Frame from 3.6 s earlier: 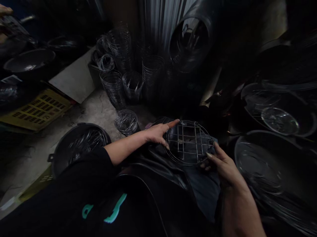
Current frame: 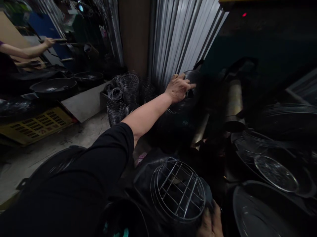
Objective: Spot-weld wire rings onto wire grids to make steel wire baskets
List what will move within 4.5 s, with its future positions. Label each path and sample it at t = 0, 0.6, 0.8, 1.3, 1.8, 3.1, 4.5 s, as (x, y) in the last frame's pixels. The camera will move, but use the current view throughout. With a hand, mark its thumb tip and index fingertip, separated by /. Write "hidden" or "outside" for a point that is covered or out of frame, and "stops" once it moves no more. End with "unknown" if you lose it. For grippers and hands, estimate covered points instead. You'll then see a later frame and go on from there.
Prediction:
round wire grid basket: (179, 189) (179, 189) (179, 189) (179, 189) (182, 190) (178, 192) (182, 197)
plain wire ring: hidden hidden (183, 102) (180, 172) (182, 192) (177, 194) hidden
left hand: (184, 94)/(195, 89) (183, 91)/(196, 82) (189, 86)/(191, 88) (159, 140)/(164, 135) (170, 161)/(172, 159) (151, 186)/(176, 162) (180, 195)/(185, 164)
right hand: (204, 210)/(217, 203) (207, 205)/(213, 200) (207, 205)/(212, 200) (199, 198)/(213, 183) (204, 208)/(210, 199) (185, 226)/(197, 200) unknown

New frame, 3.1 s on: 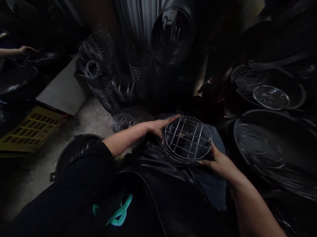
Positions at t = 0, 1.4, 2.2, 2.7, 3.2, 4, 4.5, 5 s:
round wire grid basket: (187, 139) (193, 140) (187, 144) (186, 144) (185, 138) (193, 113) (202, 98) (202, 93)
bunch of short wire pieces: hidden hidden hidden (272, 183) (242, 158) (204, 119) (211, 103) (211, 104)
left hand: (163, 142)/(180, 115) (192, 138)/(189, 113) (183, 144)/(182, 120) (179, 148)/(181, 121) (177, 145)/(180, 116) (187, 125)/(190, 96) (192, 111)/(193, 81) (192, 104)/(192, 76)

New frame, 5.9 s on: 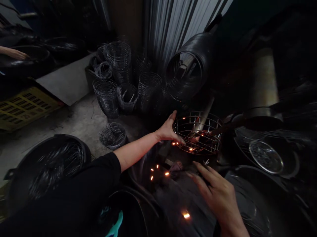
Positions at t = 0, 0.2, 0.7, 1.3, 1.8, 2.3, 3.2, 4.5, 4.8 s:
round wire grid basket: (198, 133) (197, 138) (184, 158) (177, 166) (177, 171) (177, 171) (177, 174) (202, 143) (203, 141)
bunch of short wire pieces: (206, 163) (196, 168) (174, 187) (176, 192) (171, 198) (172, 193) hidden hidden hidden
left hand: (187, 143)/(181, 112) (183, 144)/(179, 122) (177, 169)/(180, 135) (170, 175)/(175, 142) (164, 182)/(177, 144) (165, 179)/(177, 145) (170, 178)/(178, 148) (188, 151)/(193, 121) (189, 146)/(194, 118)
right hand: (193, 173)/(191, 164) (189, 182)/(184, 167) (172, 198)/(160, 190) (177, 201)/(173, 182) (174, 200)/(167, 185) (173, 199)/(170, 187) (175, 181)/(172, 177) (205, 152)/(200, 147) (206, 146)/(201, 143)

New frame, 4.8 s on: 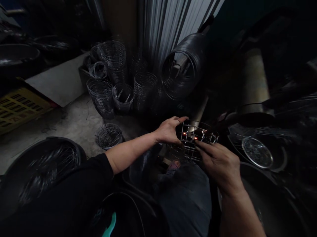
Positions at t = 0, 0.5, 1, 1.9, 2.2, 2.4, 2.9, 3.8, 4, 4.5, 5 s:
round wire grid basket: (198, 140) (196, 133) (192, 134) (195, 148) (199, 141) (198, 140) (199, 136) (183, 143) (182, 153) (192, 151) (198, 141)
left hand: (185, 145)/(189, 118) (188, 139)/(188, 111) (178, 143)/(174, 121) (187, 158)/(189, 126) (188, 150)/(191, 120) (188, 149)/(191, 121) (192, 139)/(192, 113) (166, 151)/(167, 120) (167, 163)/(176, 130) (177, 160)/(183, 130) (183, 148)/(189, 121)
right hand: (200, 145)/(196, 142) (204, 178)/(200, 164) (195, 212)/(192, 206) (196, 161)/(191, 155) (199, 151)/(194, 147) (199, 149)/(195, 145) (218, 150)/(220, 141) (177, 186)/(169, 178) (179, 174)/(174, 169) (191, 166)/(186, 159) (201, 151)/(194, 146)

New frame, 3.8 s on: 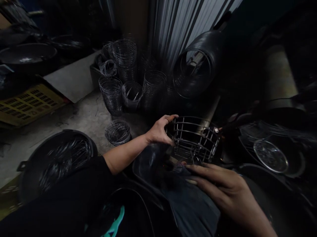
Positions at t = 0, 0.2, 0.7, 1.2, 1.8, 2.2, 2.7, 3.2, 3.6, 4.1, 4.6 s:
round wire grid basket: (195, 139) (195, 148) (204, 148) (210, 138) (210, 135) (209, 129) (199, 141) (198, 150) (206, 142) (210, 137) (207, 133)
left hand: (177, 146)/(179, 117) (179, 157)/(188, 127) (189, 156)/(195, 127) (194, 145)/(201, 118) (197, 137)/(203, 113) (196, 133)/(196, 104) (184, 147)/(185, 118) (187, 158)/(192, 128) (193, 150)/(198, 122) (196, 144)/(200, 118) (198, 138)/(202, 112)
right hand: (192, 177)/(184, 169) (193, 167)/(187, 163) (203, 162)/(197, 155) (214, 148)/(207, 143) (222, 141)/(219, 133) (216, 156)/(213, 146) (196, 174)/(189, 167) (200, 164)/(194, 156) (209, 154)/(203, 149) (213, 147)/(208, 142) (225, 142)/(226, 134)

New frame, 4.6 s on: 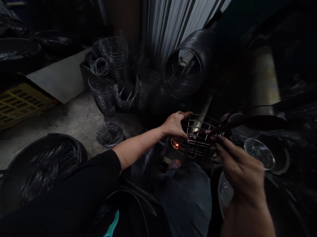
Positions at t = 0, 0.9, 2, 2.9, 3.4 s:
round wire grid basket: (198, 136) (184, 148) (186, 162) (197, 149) (202, 141)
left hand: (189, 141)/(192, 114) (170, 159)/(174, 127) (180, 164)/(187, 143) (187, 158)/(192, 128) (190, 149)/(194, 121)
right hand: (214, 146)/(215, 137) (184, 178)/(175, 164) (181, 170)/(180, 168) (196, 163)/(190, 157) (201, 153)/(195, 147)

